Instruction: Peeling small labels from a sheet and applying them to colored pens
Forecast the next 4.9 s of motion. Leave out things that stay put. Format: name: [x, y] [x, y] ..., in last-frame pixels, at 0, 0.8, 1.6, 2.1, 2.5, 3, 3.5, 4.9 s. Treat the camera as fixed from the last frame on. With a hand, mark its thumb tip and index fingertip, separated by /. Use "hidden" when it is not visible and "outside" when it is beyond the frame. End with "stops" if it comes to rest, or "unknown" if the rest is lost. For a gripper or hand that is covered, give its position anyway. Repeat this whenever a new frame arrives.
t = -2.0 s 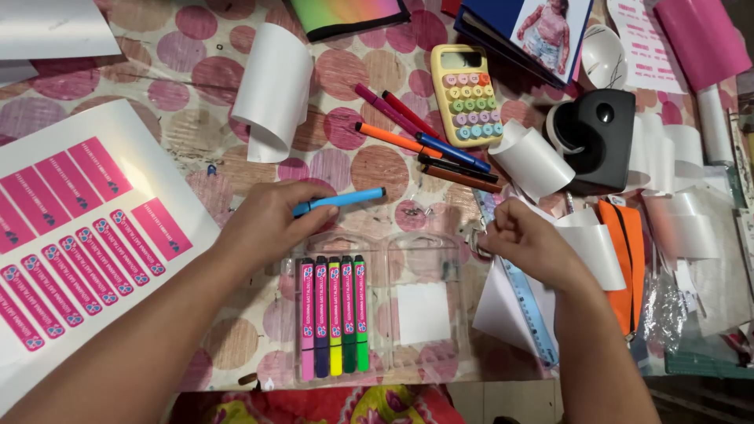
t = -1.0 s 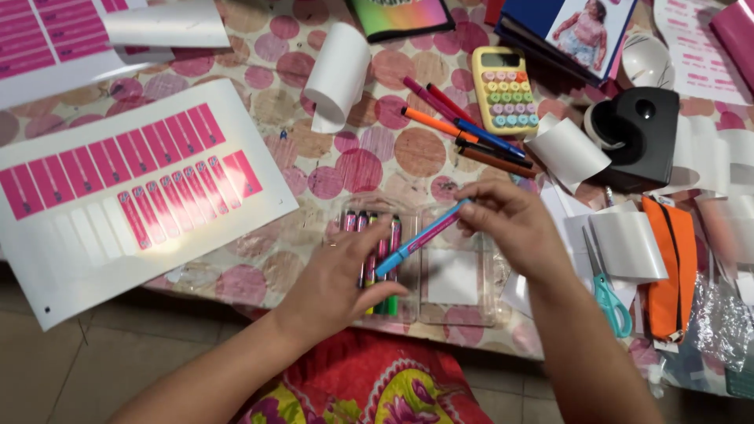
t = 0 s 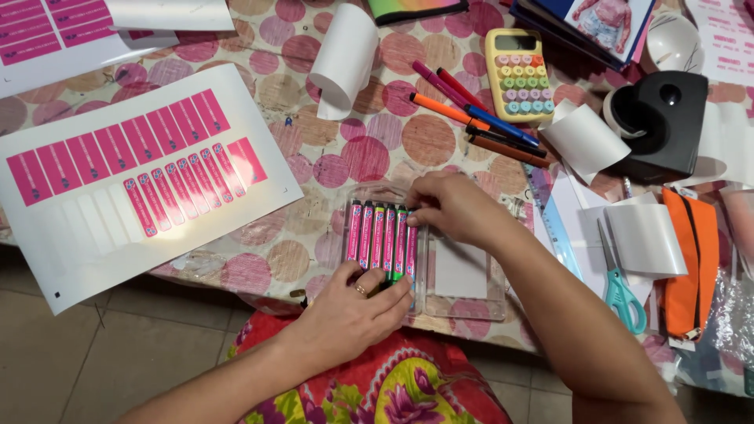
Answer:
light blue marker: [411, 253] [399, 266] stops
brown marker: [508, 151] [508, 151] [413, 197] [412, 202] [411, 198] [415, 200] [411, 205] [416, 189]
left hand: [398, 315]/[405, 298] [340, 243]/[345, 205] [393, 182]/[410, 168] [395, 185]/[410, 176] [391, 179]/[407, 167] [402, 194]/[419, 171] [400, 196]/[416, 175] [407, 210]/[405, 173]
right hand: [409, 223]/[412, 212] [444, 165]/[445, 152] [402, 183]/[395, 172] [400, 188]/[395, 179] [407, 186]/[399, 178] [412, 188]/[412, 188] [416, 191]/[439, 159] [522, 209]/[526, 200]

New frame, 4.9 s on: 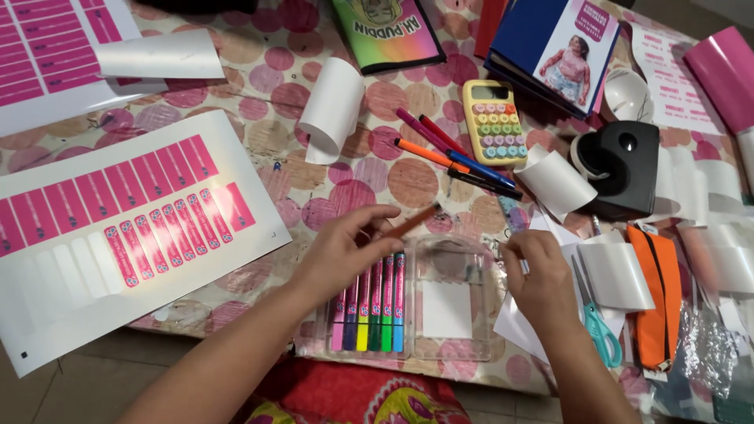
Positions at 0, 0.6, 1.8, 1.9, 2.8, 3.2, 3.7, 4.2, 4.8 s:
brown marker: [405, 226] [376, 204] [369, 199] stops
white sheet of pink labels: [120, 230] [120, 230] [123, 224] [126, 233] [98, 271] [92, 276] [86, 285] [81, 293] [87, 278]
narrow pink name label: [121, 257] [121, 257] [121, 257] [121, 257] [121, 257] [121, 257] [167, 287] [174, 284] [178, 277]
left hand: [399, 250]/[397, 214] [352, 215]/[356, 200] [104, 314]/[105, 340] [106, 328]/[109, 345] [124, 364]/[127, 345] [98, 383]/[104, 354] [111, 390]/[90, 365] [38, 413]/[52, 386] [39, 416]/[55, 377]
right hand: [506, 246]/[509, 237] [401, 196]/[399, 188] [268, 277]/[252, 252] [236, 291]/[215, 268] [135, 350]/[116, 343] [135, 357]/[119, 349] [129, 365]/[122, 357] [141, 361]/[132, 356] [140, 350]/[137, 347]

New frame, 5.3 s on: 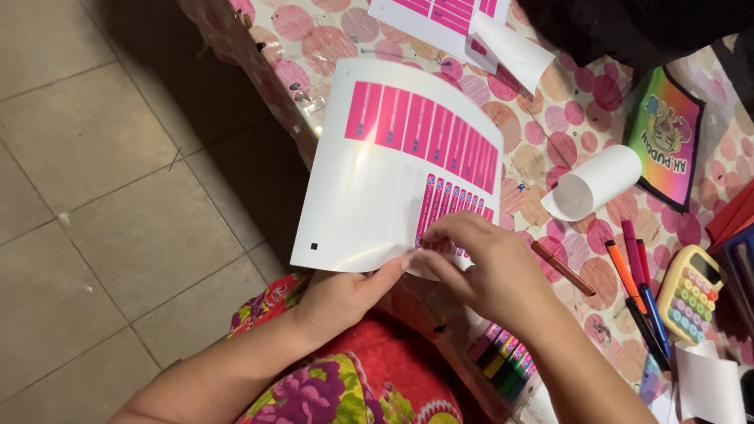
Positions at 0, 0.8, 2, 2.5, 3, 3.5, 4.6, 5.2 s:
white sheet of pink labels: [408, 167] [416, 169] [377, 155] stops
narrow pink name label: [425, 210] [464, 172] [589, 348] [620, 313] [641, 290] [618, 280] [598, 275] [591, 274]
left hand: [410, 253]/[405, 231] [395, 245]/[395, 256] [556, 337]/[554, 339] [579, 301]/[579, 289] [553, 261]/[551, 265] [554, 263]/[551, 266] [553, 258]/[550, 261] [557, 267]/[557, 270]
right hand: [427, 255]/[425, 242] [495, 179]/[496, 172] [597, 359]/[596, 348] [613, 350]/[609, 341] [608, 291]/[621, 280] [596, 283]/[601, 273] [585, 271]/[583, 269] [573, 271]/[570, 271]

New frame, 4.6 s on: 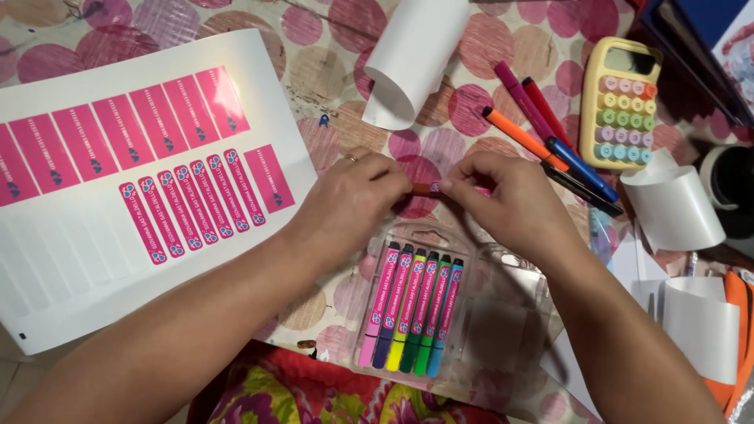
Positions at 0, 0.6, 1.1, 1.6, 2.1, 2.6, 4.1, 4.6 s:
brown marker: [424, 188] [416, 198] [414, 198] [415, 199] [418, 200] [424, 201] [435, 200] [436, 200]
narrow pink name label: [457, 188] [450, 196] [445, 197] [446, 197] [447, 198] [442, 200] [450, 199] [449, 198]
left hand: [402, 190]/[405, 192] [401, 210]/[409, 209] [400, 206]/[404, 211] [383, 254]/[403, 208] [388, 220]/[412, 200] [397, 221]/[403, 209] [382, 225]/[409, 203] [364, 270]/[409, 206]
right hand: [446, 186]/[447, 181] [434, 193]/[434, 191] [436, 197]/[437, 200] [429, 194]/[437, 208] [430, 195]/[440, 208] [444, 212]/[443, 172] [487, 194]/[488, 212] [484, 196]/[486, 205]

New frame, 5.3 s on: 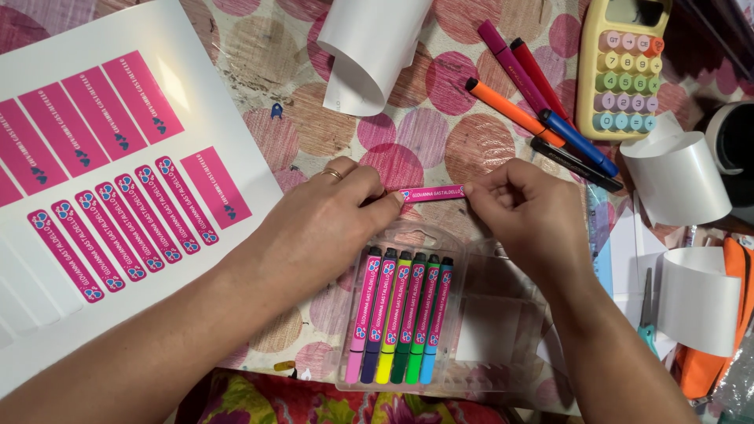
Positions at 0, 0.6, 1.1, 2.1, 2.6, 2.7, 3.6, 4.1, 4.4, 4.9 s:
brown marker: [419, 194] [422, 194] [414, 195] [418, 195] [424, 202] [427, 202] [515, 362] [476, 330] [489, 335] [477, 347]
narrow pink name label: [434, 193] [433, 193] [419, 195] [430, 194] [435, 205] [441, 204] [547, 381] [485, 335] [503, 342] [491, 364]
left hand: [341, 281]/[386, 208] [339, 278]/[386, 206] [343, 274]/[382, 213] [355, 270]/[381, 205] [370, 229]/[384, 209] [364, 222]/[380, 210] outside outside outside/[455, 423] outside
right hand: [472, 190]/[479, 200] [474, 189]/[471, 178] [435, 198]/[434, 184] [464, 196]/[468, 191] [446, 208]/[449, 192] [477, 202]/[481, 189] [578, 325]/[589, 277] [485, 289]/[480, 269] [514, 291]/[505, 267] [482, 293]/[475, 273]

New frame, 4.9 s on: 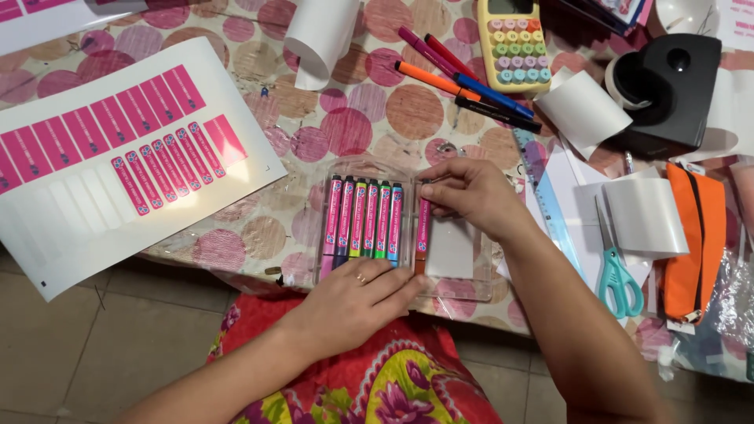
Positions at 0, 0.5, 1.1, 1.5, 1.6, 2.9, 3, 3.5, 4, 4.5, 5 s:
brown marker: [422, 230] [421, 229] [383, 233] stops
white sheet of pink labels: [127, 155] [127, 155] [127, 155] [127, 155] [142, 159] [131, 210] [132, 210] [126, 208] [128, 205] [120, 200] [134, 170]
narrow pink name label: [423, 224] [420, 226] [394, 228] hidden hidden hidden hidden hidden hidden hidden hidden
narrow pink name label: [131, 186] [131, 186] [131, 186] [131, 186] [131, 186] [168, 229] [171, 229] [175, 224] [181, 220] [200, 218] [242, 119]
left hand: [401, 296]/[422, 281] [410, 297]/[424, 279] [373, 320]/[390, 297] [142, 270]/[170, 285] [142, 258]/[168, 278] [148, 280]/[107, 256] [146, 286]/[116, 261] [110, 289]/[110, 273] [86, 292]/[106, 263] [116, 281]/[145, 293] [133, 251]/[169, 278]
right hand: [422, 191]/[417, 182] [418, 197]/[420, 185] [469, 159]/[447, 162] [229, 197]/[210, 195] [164, 215]/[145, 209] [146, 273]/[142, 263] [148, 267]/[147, 263] [150, 268]/[150, 262] [158, 262]/[152, 262] [138, 232]/[141, 227] [219, 168]/[217, 156]

